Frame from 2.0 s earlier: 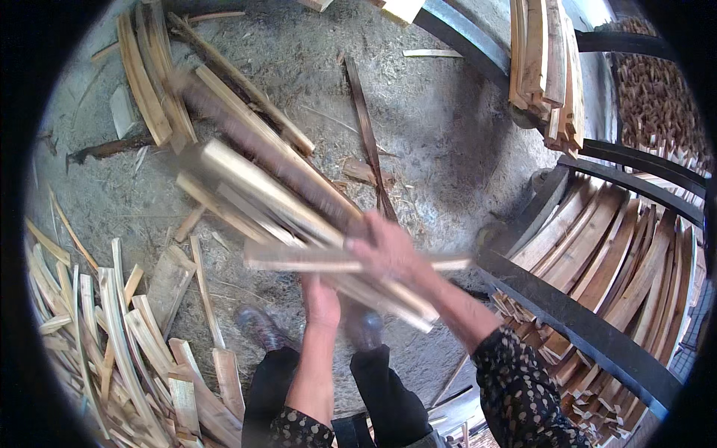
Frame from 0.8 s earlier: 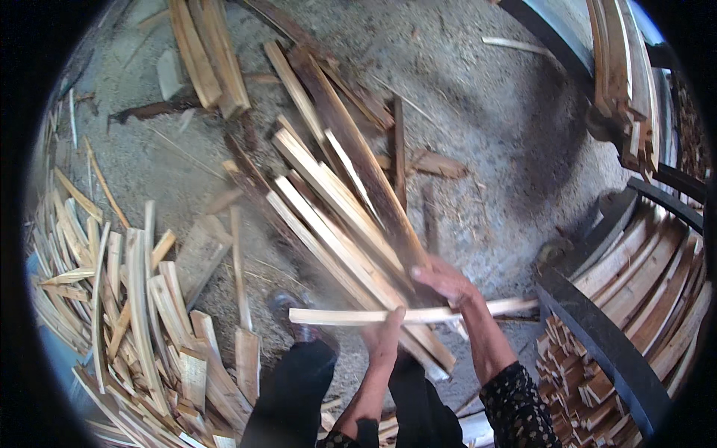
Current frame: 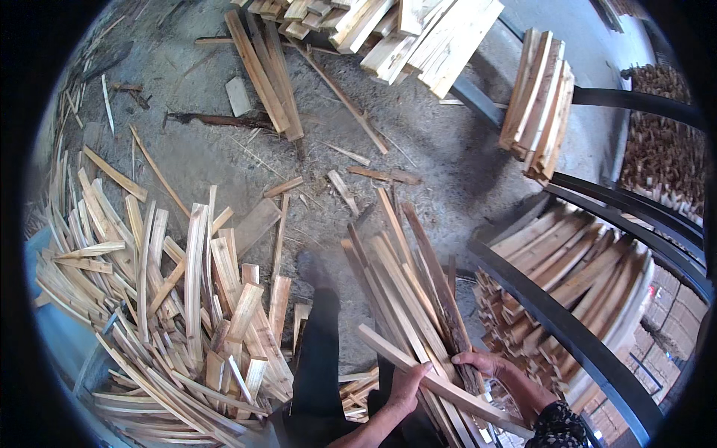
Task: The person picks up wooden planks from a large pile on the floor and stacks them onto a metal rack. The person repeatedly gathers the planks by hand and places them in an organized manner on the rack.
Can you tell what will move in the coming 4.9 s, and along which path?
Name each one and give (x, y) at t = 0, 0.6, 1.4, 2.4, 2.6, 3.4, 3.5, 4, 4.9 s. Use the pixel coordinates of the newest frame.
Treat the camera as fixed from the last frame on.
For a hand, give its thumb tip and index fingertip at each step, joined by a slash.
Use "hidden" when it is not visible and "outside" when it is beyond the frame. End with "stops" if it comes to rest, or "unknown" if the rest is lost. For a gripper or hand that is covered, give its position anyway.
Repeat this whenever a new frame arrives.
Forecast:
bundle of thin scrap wood strips: (417, 314) (392, 270) hidden hidden hidden hidden hidden hidden hidden
narrow pale wood strip: hidden hidden hidden (365, 282) (362, 283) (305, 161) (299, 162) (368, 265) hidden
thin bark-edged strip: hidden hidden hidden (430, 276) (430, 275) (329, 144) (320, 149) hidden hidden
long bark-edged wood strip: (342, 99) (342, 99) (342, 99) (342, 99) (342, 99) (322, 110) (315, 125) (376, 198) hidden
left hand: (425, 360)/(420, 352) (376, 288)/(364, 278) unknown
right hand: (450, 356)/(441, 349) (415, 337)/(411, 318) unknown

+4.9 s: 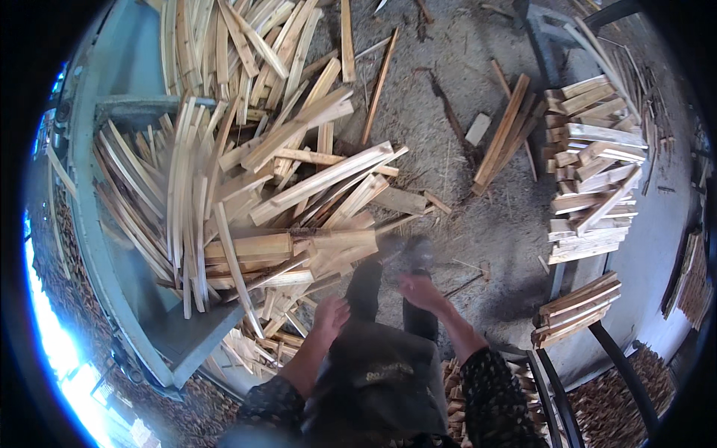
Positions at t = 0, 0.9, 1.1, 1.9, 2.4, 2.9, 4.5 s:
wide plank with bark edge: hidden (294, 235) (305, 242) (370, 255) (359, 247) (361, 245) (366, 203)
pale wooden plank: (323, 181) (323, 181) (323, 181) (343, 187) (421, 156) (388, 262) (377, 219)
dark reddish wood strip: hidden hidden (379, 186) (379, 186) (379, 186) (379, 186) (354, 219)
left hand: (339, 293)/(342, 294) (374, 217)/(375, 214) (413, 243)/(411, 238) (419, 328)/(425, 321) (413, 321)/(413, 314) (412, 324)/(403, 307) (398, 352)/(385, 324)
right hand: (405, 285)/(401, 276) (326, 237)/(315, 215) (350, 246)/(343, 228) (416, 185)/(410, 171) (468, 202)/(475, 191) (408, 279)/(405, 248) (454, 253)/(453, 243)

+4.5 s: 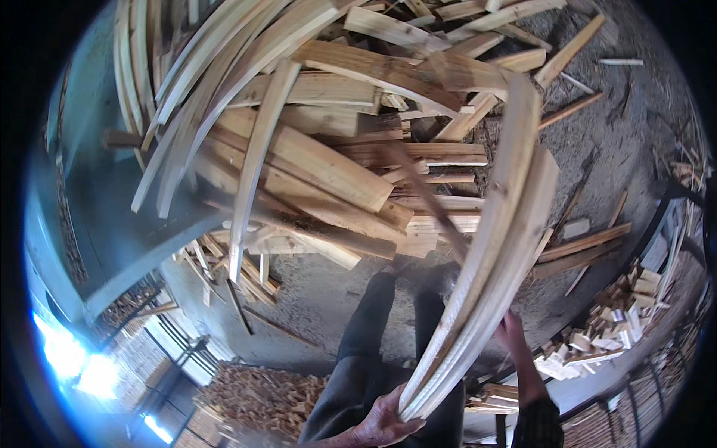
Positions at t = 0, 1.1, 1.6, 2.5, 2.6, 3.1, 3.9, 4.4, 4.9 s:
wide plank with bark edge: (491, 230) (453, 170) (369, 185) (282, 203) (287, 212) (294, 244) (344, 298) (360, 360) (358, 339)
pale wooden plank: (506, 274) (477, 221) (411, 223) (309, 209) (311, 212) (317, 249) (373, 300) (367, 375) (361, 335)
bunch of wide tan planks: (314, 174) (314, 174) (314, 174) (332, 163) (317, 172) (320, 218) (413, 325) (394, 386) (375, 361)
left hand: (425, 418)/(421, 378) (382, 413)/(376, 370) (368, 405)/(360, 365) (333, 253)/(322, 232) (326, 254)/(311, 239) (327, 293)/(339, 278) (376, 407)/(371, 366) (361, 404)/(366, 393) (340, 382)/(339, 362)
right hand: (492, 317)/(495, 306) (467, 336)/(479, 309) (344, 268)/(350, 260) (367, 180)/(372, 182) (359, 214)/(365, 208) (365, 281)/(366, 256) (419, 380)/(430, 333) (393, 407)/(392, 397) (366, 398)/(369, 377)

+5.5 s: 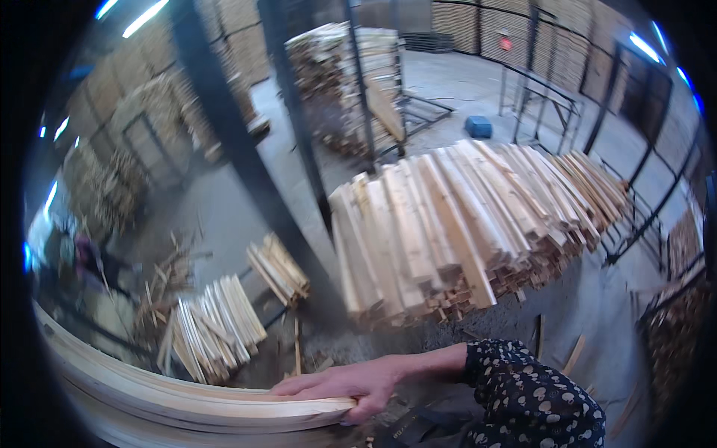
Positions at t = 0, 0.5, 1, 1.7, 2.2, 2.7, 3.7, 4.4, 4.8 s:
wide plank with bark edge: (190, 417) (480, 167) (504, 194) hidden hidden hidden hidden hidden hidden
pale wooden plank: (190, 408) (486, 180) (512, 206) hidden hidden hidden hidden hidden hidden
bunch of wide tan planks: (190, 394) (519, 165) (540, 196) hidden hidden hidden hidden hidden hidden
left hand: (334, 425)/(305, 406) (539, 228)/(510, 205) (470, 302)/(462, 292) (463, 263)/(453, 263) (380, 426)/(376, 429) outside outside outside outside
right hand: (352, 424)/(280, 404) (574, 203)/(552, 187) (574, 210)/(575, 199) (552, 211)/(550, 199) (410, 381)/(393, 384) outside outside outside outside/(362, 445)

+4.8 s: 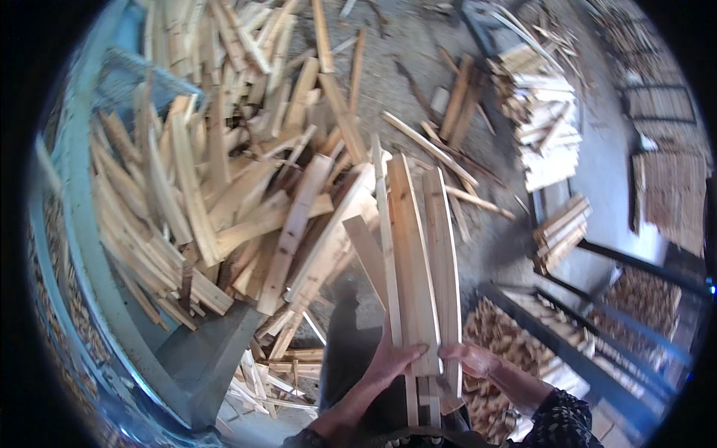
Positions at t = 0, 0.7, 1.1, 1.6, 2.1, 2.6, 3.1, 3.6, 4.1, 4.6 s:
bundle of pale wooden slats: (417, 274) (406, 344) (450, 374) outside outside hidden hidden hidden hidden hidden
large bundle of pale planks: (140, 230) (140, 230) (140, 230) (140, 230) (140, 230) (140, 230) (140, 230) (140, 230) (127, 243) (134, 241)
left hand: (424, 345)/(399, 310) (390, 358)/(387, 356) (409, 382)/(398, 367) outside/(491, 446) outside (450, 408)/(450, 399) (266, 273)/(258, 265) (147, 288)/(146, 285) (123, 280)/(128, 279) (124, 277)/(131, 280)
right hand: (440, 353)/(424, 347) (408, 356)/(395, 356) (427, 383)/(414, 374) outside outside outside (357, 341)/(355, 320) (249, 266)/(246, 255) (159, 256)/(166, 235) (170, 244)/(175, 234)

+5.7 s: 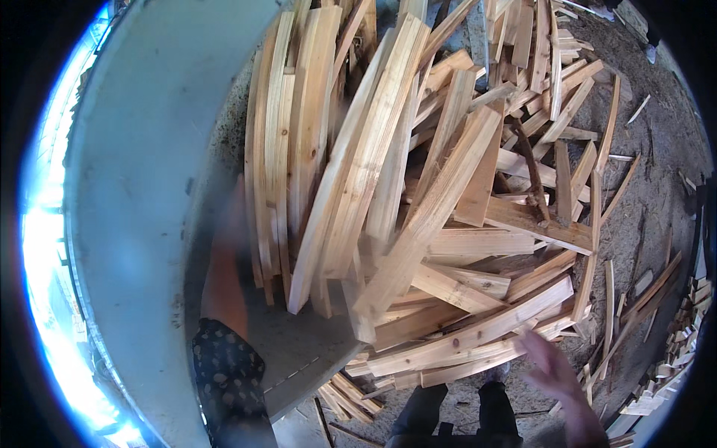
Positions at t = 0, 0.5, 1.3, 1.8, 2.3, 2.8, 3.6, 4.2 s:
large bundle of pale planks: hidden (332, 179) (367, 178) (464, 217) (573, 285) (568, 411) outside outside
right hand: (525, 378)/(528, 339) (416, 173)/(443, 168) (417, 209)/(424, 189) (505, 269)/(474, 258) (573, 322)/(542, 311) (553, 438)/(537, 420) outside outside/(428, 443)

